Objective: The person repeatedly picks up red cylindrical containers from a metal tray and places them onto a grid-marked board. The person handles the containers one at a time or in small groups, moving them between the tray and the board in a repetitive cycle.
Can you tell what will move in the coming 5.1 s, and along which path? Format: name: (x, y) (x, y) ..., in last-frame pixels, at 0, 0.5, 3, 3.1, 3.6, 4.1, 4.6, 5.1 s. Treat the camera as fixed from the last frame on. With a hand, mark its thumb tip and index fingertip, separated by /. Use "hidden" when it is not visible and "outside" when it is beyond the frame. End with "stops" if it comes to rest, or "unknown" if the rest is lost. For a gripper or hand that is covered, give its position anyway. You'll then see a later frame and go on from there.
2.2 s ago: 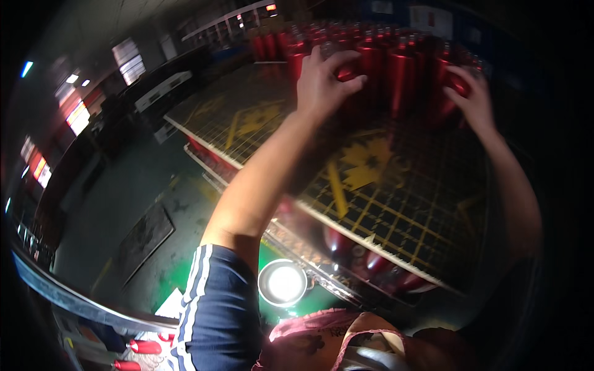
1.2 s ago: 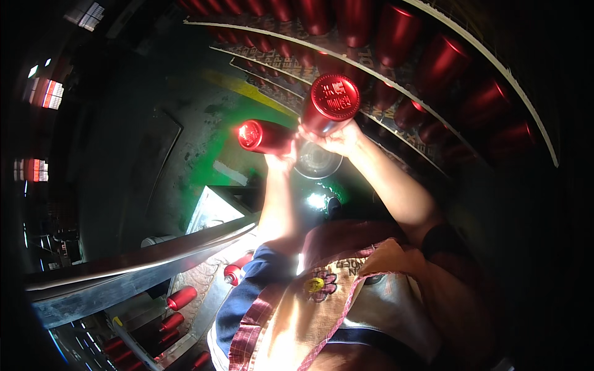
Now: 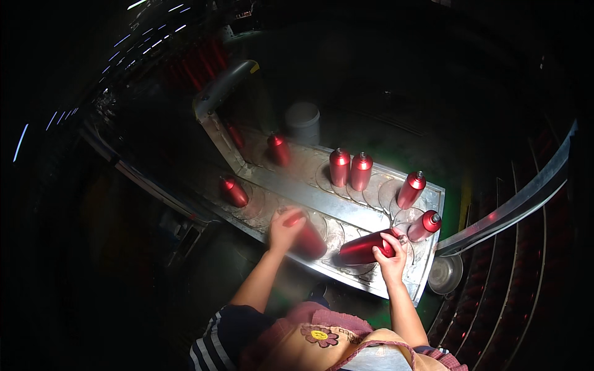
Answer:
red metallic bottle: (304, 236) (313, 218) hidden hidden hidden hidden hidden hidden
red metallic bottle: (368, 249) (350, 232) hidden hidden hidden hidden hidden hidden
red metallic bottle: hidden hidden (560, 260) (542, 267) (494, 237) (493, 234) (392, 300) (337, 219)
red metallic bottle: hidden hidden hidden hidden (524, 271) (522, 279) (460, 329) (391, 247)
left hand: (303, 220)/(300, 211) (314, 228)/(319, 221) unknown
right hand: (376, 250)/(382, 236) (345, 247)/(342, 233) unknown

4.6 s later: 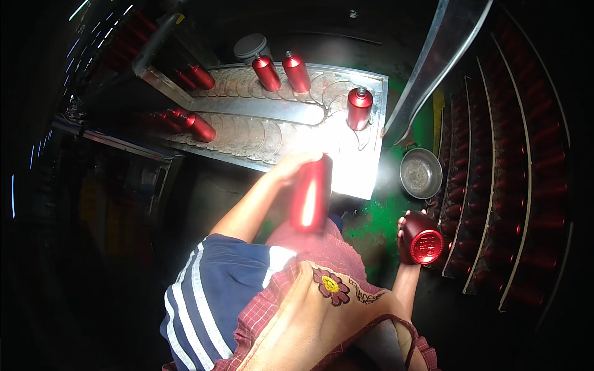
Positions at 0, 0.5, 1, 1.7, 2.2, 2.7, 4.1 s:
red metallic bottle: (311, 193) (247, 119) (226, 128) hidden hidden hidden hidden
red metallic bottle: (420, 238) (296, 132) (315, 140) hidden hidden hidden hidden
left hand: (318, 156)/(325, 150) (256, 121)/(255, 111) (232, 129)/(228, 119) (489, 172)/(494, 164) unknown
right hand: (432, 224)/(422, 207) (298, 137)/(297, 120) (319, 147)/(312, 130) (478, 303)/(483, 299) unknown

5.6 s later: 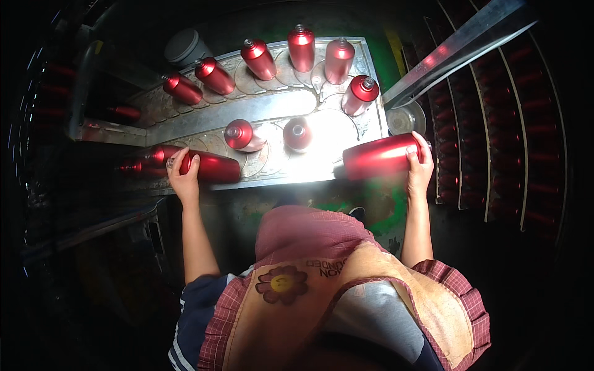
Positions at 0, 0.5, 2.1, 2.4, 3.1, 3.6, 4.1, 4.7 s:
red metallic bottle: (204, 167) (234, 143) hidden hidden hidden hidden hidden hidden
red metallic bottle: (382, 157) (373, 101) hidden hidden hidden hidden hidden hidden
left hand: (196, 157)/(187, 149) (244, 144)/(240, 135) unknown
right hand: (408, 148)/(412, 133) (364, 107)/(363, 90) unknown

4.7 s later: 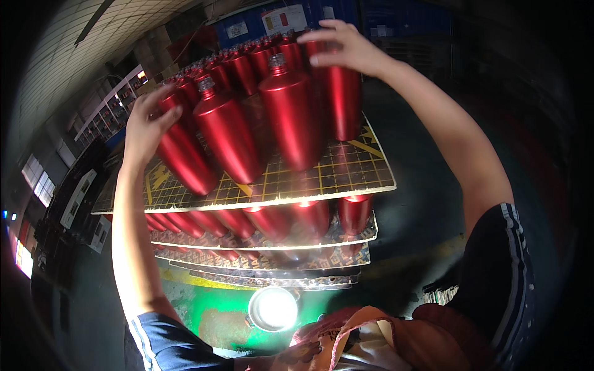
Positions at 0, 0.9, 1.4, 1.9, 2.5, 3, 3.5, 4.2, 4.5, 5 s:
red metallic bottle: (184, 148) (208, 303) (208, 310) (228, 332) outside outside outside hidden hidden hidden
red metallic bottle: (228, 134) (228, 134) (228, 134) (228, 134) (228, 134) (228, 134) (228, 134) (228, 134) (237, 146) (210, 292)
red metallic bottle: (292, 116) hidden hidden hidden hidden hidden hidden (292, 129) (307, 130) (269, 266)
red metallic bottle: (341, 93) (316, 290) (225, 265) (268, 285) outside outside outside hidden hidden hidden
left hand: (175, 108)/(170, 86) (174, 314)/(177, 302) (208, 310)/(221, 300) (225, 334)/(230, 323) outside outside outside (201, 170)/(184, 138) (236, 125)/(223, 103) (200, 294)/(209, 287)
right hand: (314, 65)/(305, 45) (352, 235)/(322, 210) (227, 258)/(215, 271) (259, 279)/(246, 294) (293, 364)/(287, 368) outside outside (269, 114)/(260, 87) (301, 116)/(296, 88) (276, 246)/(261, 241)

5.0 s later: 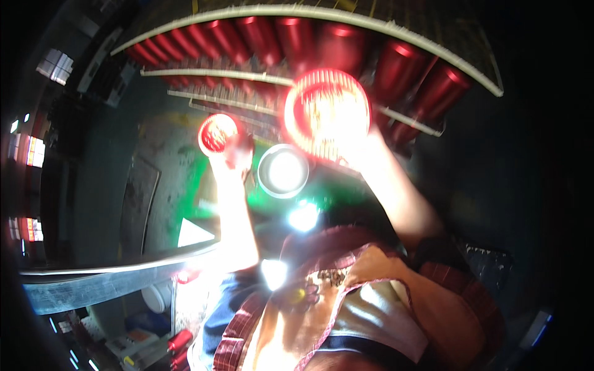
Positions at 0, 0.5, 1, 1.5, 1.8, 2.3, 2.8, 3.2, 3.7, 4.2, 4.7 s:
red metallic bottle: (225, 139) (214, 172) (286, 323) (229, 334) (225, 330) (232, 327) hidden hidden hidden hidden hidden
red metallic bottle: (327, 113) (309, 141) (345, 259) (225, 333) (218, 320) (225, 307) hidden hidden hidden hidden hidden
left hand: (213, 139)/(226, 132) (215, 166)/(225, 154) (258, 319)/(253, 311) (233, 327)/(225, 327) (233, 322)/(224, 323) (250, 311)/(249, 307) outside outside outside outside outside
right hand: (348, 90)/(324, 80) (301, 126)/(286, 129) (341, 229)/(326, 239) (236, 324)/(224, 324) (229, 320)/(218, 320) (355, 252)/(347, 248) (493, 115)/(490, 111) (513, 70)/(504, 49) unknown

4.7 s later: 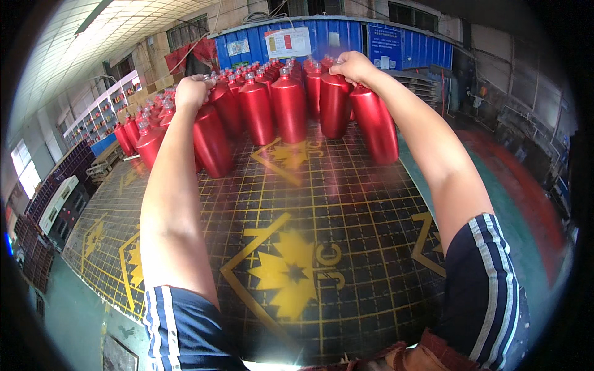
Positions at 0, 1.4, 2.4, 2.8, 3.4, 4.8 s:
red metallic bottle: (212, 139) (162, 282) outside outside (196, 370) hidden
red metallic bottle: (226, 109) (235, 246) (235, 246) hidden hidden hidden
red metallic bottle: (335, 104) (342, 228) (342, 228) hidden hidden hidden
red metallic bottle: (375, 123) (406, 193) (501, 332) outside (239, 351) hidden
left hand: (213, 81)/(212, 83) (151, 139)/(156, 143) unknown
right hand: (331, 70)/(337, 71) (361, 92)/(348, 86) (511, 306)/(541, 253) outside (245, 352)/(229, 362) unknown

